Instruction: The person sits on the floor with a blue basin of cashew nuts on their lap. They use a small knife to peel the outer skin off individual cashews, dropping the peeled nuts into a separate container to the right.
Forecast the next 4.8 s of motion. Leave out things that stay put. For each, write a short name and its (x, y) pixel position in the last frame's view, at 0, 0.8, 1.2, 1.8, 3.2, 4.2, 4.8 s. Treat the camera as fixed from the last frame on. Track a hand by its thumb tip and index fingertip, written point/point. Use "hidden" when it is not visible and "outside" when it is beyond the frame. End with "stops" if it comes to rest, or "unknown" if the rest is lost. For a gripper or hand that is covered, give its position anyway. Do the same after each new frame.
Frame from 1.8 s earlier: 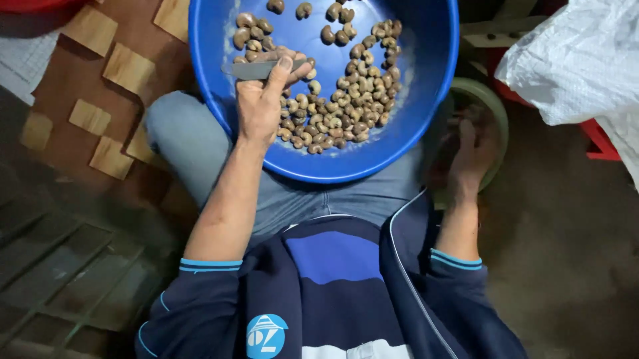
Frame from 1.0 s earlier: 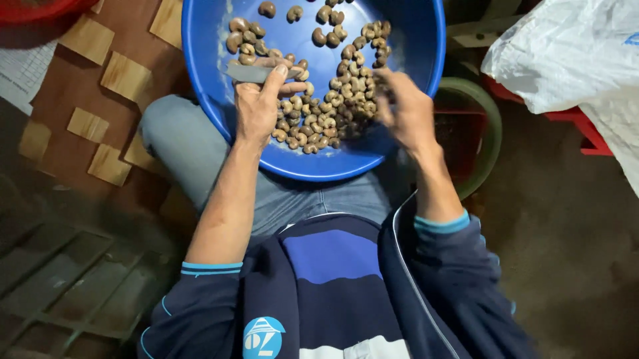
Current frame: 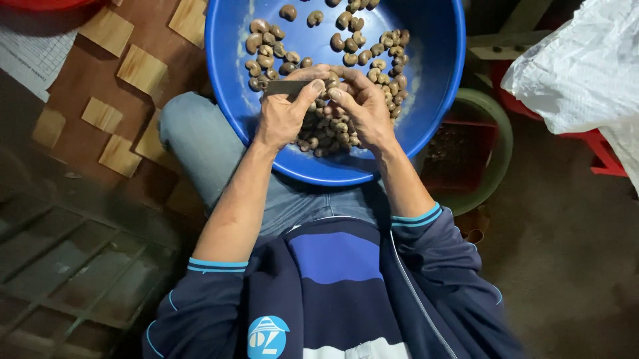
cashew nut: (330, 86) (332, 89) (332, 87) (334, 89) (340, 93) (358, 90) hidden
left hand: (319, 87)/(325, 77) (324, 87)/(330, 78) (324, 85)/(330, 76) (329, 88)/(334, 78) (332, 91)/(338, 81) (326, 84)/(333, 75) (318, 86)/(321, 78)
right hand: (333, 93)/(331, 71) (327, 97)/(334, 75) (327, 97)/(338, 76) (326, 97)/(339, 77) (349, 93)/(332, 77) (364, 92)/(353, 81) (467, 143)/(472, 141)

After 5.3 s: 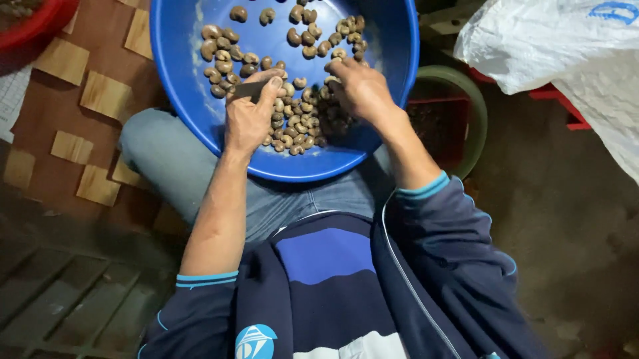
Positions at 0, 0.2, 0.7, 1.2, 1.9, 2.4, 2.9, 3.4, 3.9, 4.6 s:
small flat knife: (251, 89) (252, 91) (257, 93) (263, 96) (270, 97) stops
left hand: (276, 84)/(280, 73) (278, 85)/(281, 75) (286, 83)/(290, 75) (292, 82)/(297, 72) (304, 91)/(307, 83) (303, 91)/(305, 83) (297, 86)/(299, 81) (299, 85)/(301, 77) (299, 85)/(301, 78) (304, 90)/(307, 83)
right hand: (338, 89)/(332, 67) (339, 91)/(332, 77) (310, 83)/(307, 65) (304, 92)/(306, 66) (306, 97)/(304, 66) (313, 94)/(300, 65) (313, 96)/(303, 73) (311, 96)/(304, 75) (305, 102)/(306, 73) (308, 101)/(304, 87)

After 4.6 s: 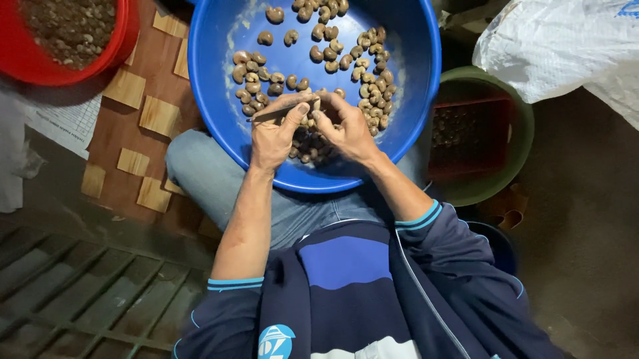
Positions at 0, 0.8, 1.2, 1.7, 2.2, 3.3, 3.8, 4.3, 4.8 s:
small flat knife: (278, 114) (273, 117) (277, 114) (273, 110) (253, 135) (246, 111) (245, 109) (266, 113) (270, 110)
cashew nut: (315, 104) (317, 102) (373, 95) hidden hidden hidden hidden hidden hidden
cashew nut: hidden hidden hidden hidden hidden hidden (332, 108) (301, 94) (304, 95)
left hand: (309, 105)/(313, 98) (302, 101)/(307, 94) (307, 107)/(310, 96) (280, 97)/(296, 93) (275, 119)/(273, 107) (265, 107)/(268, 97) (262, 100)/(269, 88) (287, 102)/(293, 89) (288, 103)/(294, 93)
right hand: (316, 114)/(313, 101) (321, 110)/(317, 92) (372, 104)/(373, 85) (480, 149)/(485, 121) outside (380, 102)/(377, 91) (333, 116)/(337, 104) (310, 96)/(309, 89) (308, 102)/(310, 88)

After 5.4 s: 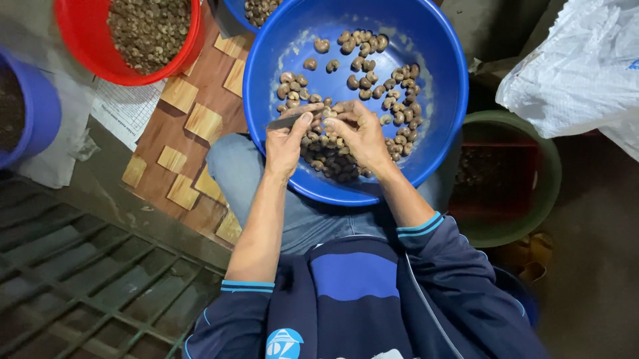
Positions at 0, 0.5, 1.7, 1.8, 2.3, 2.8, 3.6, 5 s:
cashew nut: hidden hidden hidden hidden hidden (362, 109) (331, 113) (334, 118)
left hand: (309, 113)/(314, 104) (310, 115)/(318, 108) (304, 112)/(310, 106) (306, 113)/(311, 107) (304, 114)/(310, 108) (309, 116)/(317, 109) (319, 115)/(324, 105) (320, 117)/(327, 108)
right hand: (328, 119)/(334, 109) (329, 120)/(332, 111) (491, 147)/(506, 145) (485, 136)/(494, 132) (410, 104)/(410, 93) (354, 115)/(354, 106) (330, 123)/(334, 101) (335, 124)/(336, 101)

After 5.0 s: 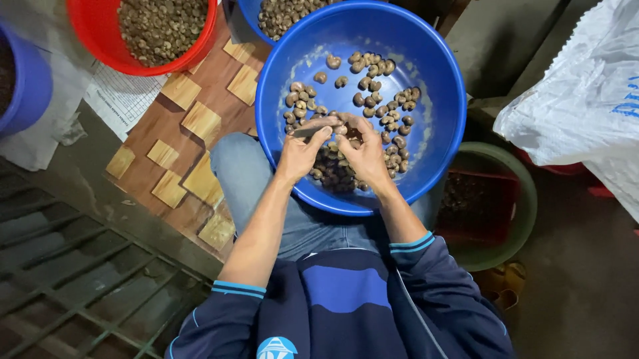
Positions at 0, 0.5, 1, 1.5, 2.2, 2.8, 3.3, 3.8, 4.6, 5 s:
cashew nut: hidden hidden hidden hidden hidden hidden hidden hidden (358, 132) (342, 128)
right hand: (340, 136)/(342, 115) (340, 136)/(341, 116) (338, 134)/(339, 118) (341, 131)/(335, 121) (343, 131)/(342, 122) (343, 134)/(342, 125) (476, 157)/(477, 154) (461, 145)/(462, 139) (354, 135)/(355, 126) (344, 136)/(343, 118)

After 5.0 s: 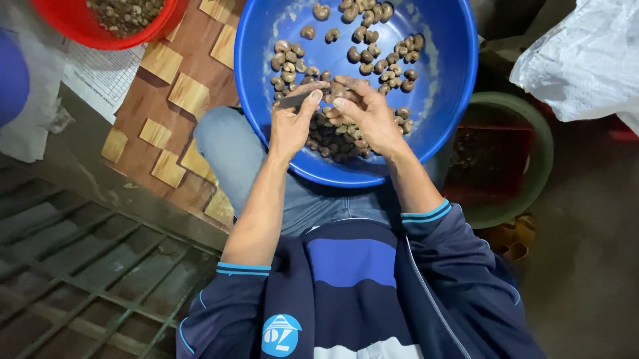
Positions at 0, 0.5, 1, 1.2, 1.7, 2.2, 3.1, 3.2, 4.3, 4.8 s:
left hand: (317, 93)/(323, 84) (328, 101)/(333, 96) (325, 99)/(332, 91) (322, 97)/(328, 90) (321, 101)/(328, 93) (326, 102)/(332, 94) (324, 101)/(331, 92) (322, 101)/(329, 91) (312, 94)/(316, 90) (307, 95)/(314, 88)
right hand: (340, 100)/(338, 78) (337, 108)/(342, 79) (333, 111)/(341, 88) (333, 112)/(344, 90) (337, 106)/(350, 86) (332, 111)/(344, 87) (348, 99)/(337, 93) (349, 101)/(335, 97) (479, 124)/(490, 107) (371, 104)/(373, 90)

